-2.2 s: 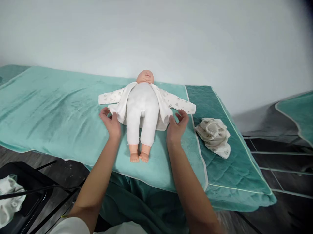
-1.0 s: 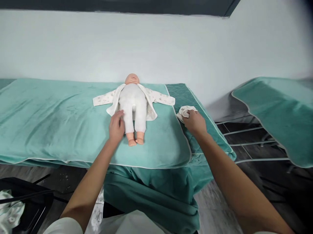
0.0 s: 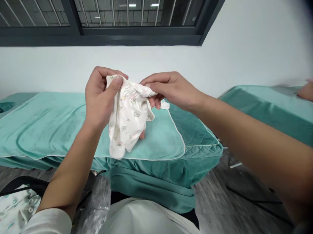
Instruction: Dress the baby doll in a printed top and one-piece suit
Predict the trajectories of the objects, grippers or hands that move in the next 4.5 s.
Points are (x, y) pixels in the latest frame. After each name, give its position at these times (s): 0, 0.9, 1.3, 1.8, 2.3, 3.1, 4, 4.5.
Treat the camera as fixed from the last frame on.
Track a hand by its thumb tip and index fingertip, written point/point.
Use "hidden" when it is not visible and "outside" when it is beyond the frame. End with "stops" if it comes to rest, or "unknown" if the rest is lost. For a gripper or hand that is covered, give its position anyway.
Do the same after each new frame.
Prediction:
white printed baby pants: (129, 114) (127, 123) (138, 117) (134, 126) (136, 121) (137, 119) (138, 142) (140, 129)
left hand: (123, 77)/(117, 81) (122, 76)/(118, 83) (131, 91)/(127, 97) (141, 107)/(138, 109) (141, 105)/(140, 103) (132, 98)/(136, 96) (147, 130)/(144, 131) (147, 120)/(145, 120)
right hand: (141, 85)/(142, 88) (125, 100)/(139, 103) (139, 85)/(146, 96) (139, 90)/(140, 98) (135, 88)/(135, 94) (139, 97)/(135, 99) (145, 129)/(147, 132) (150, 119)/(151, 120)

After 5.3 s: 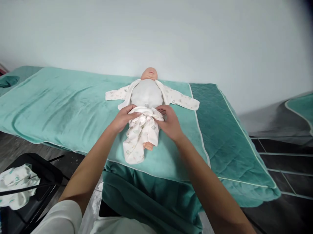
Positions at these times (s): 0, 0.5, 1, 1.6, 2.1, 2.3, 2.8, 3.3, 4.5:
white printed baby pants: (142, 131) (141, 130) (138, 130) (143, 126) (140, 125) (144, 125) (143, 129) (147, 144) (142, 138)
left hand: (143, 112)/(140, 112) (141, 107)/(142, 107) (136, 106)/(134, 106) (141, 113)/(140, 107) unknown
right hand: (153, 117)/(155, 112) (143, 108)/(143, 108) (139, 123)/(137, 117) (143, 104)/(141, 105) (140, 117)/(138, 112) (143, 108)/(144, 107) (140, 114)/(139, 113) (143, 125)/(139, 124) (141, 125)/(140, 125)

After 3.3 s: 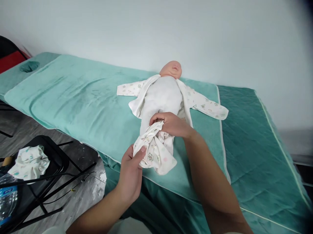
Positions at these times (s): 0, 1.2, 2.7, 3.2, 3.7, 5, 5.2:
white printed baby pants: (156, 150) (150, 141) (152, 131) (152, 131) (152, 131) (154, 127) (156, 125)
left hand: (147, 146)/(148, 139) (137, 127)/(137, 125) (144, 91)/(143, 93) (128, 90)/(125, 91) (126, 94)/(127, 91) (150, 96)/(145, 99) (148, 93)/(144, 97)
right hand: (154, 129)/(150, 127) (152, 129)/(151, 127) (192, 107)/(196, 107) (203, 106)/(202, 112) (214, 123)/(217, 124) (174, 108)/(174, 112) (182, 103)/(183, 107)

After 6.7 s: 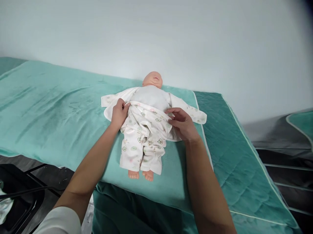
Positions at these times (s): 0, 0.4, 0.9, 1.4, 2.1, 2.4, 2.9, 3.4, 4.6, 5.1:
left hand: (128, 104)/(124, 107) (132, 108)/(132, 108) (135, 112)/(138, 110) (136, 111)/(139, 107) (135, 120)/(140, 109) (138, 119)/(141, 110) (137, 115)/(140, 109) (136, 107)/(136, 106) (141, 93)/(139, 95) (137, 102)/(138, 99)
right hand: (166, 120)/(168, 112) (163, 121)/(166, 117) (159, 122)/(164, 115) (162, 118)/(167, 116) (165, 127)/(163, 123) (162, 125)/(165, 124) (161, 120)/(167, 115) (163, 115)/(168, 113) (154, 92)/(159, 96) (164, 107)/(165, 105)

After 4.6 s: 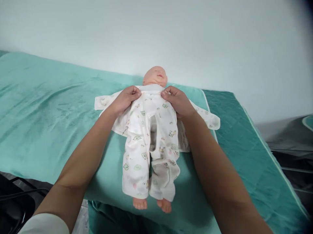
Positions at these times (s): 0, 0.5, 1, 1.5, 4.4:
left hand: (142, 94)/(140, 96) (138, 105)/(138, 101) (133, 112)/(136, 110) (143, 107)/(145, 105) (143, 103)/(143, 106)
right hand: (160, 93)/(164, 97) (171, 112)/(171, 108) (169, 116)/(172, 115) (167, 112)/(167, 108) (166, 108)/(165, 111)

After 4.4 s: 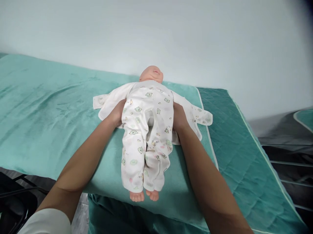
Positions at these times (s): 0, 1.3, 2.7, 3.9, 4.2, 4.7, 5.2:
white printed baby pants: (148, 135) (145, 134) (143, 135) (141, 145) (142, 136) (139, 152) (141, 140)
left hand: (138, 101)/(138, 104) (136, 89)/(133, 91) (125, 112)/(128, 105) (117, 134)/(123, 128) (117, 134)/(125, 131) (115, 134)/(123, 125) (113, 134)/(119, 135)
right hand: (160, 105)/(160, 108) (160, 95)/(161, 100) (152, 156)/(150, 146) (158, 198)/(145, 192) (156, 182)/(152, 179) (149, 208)/(149, 207) (137, 189)/(133, 185)

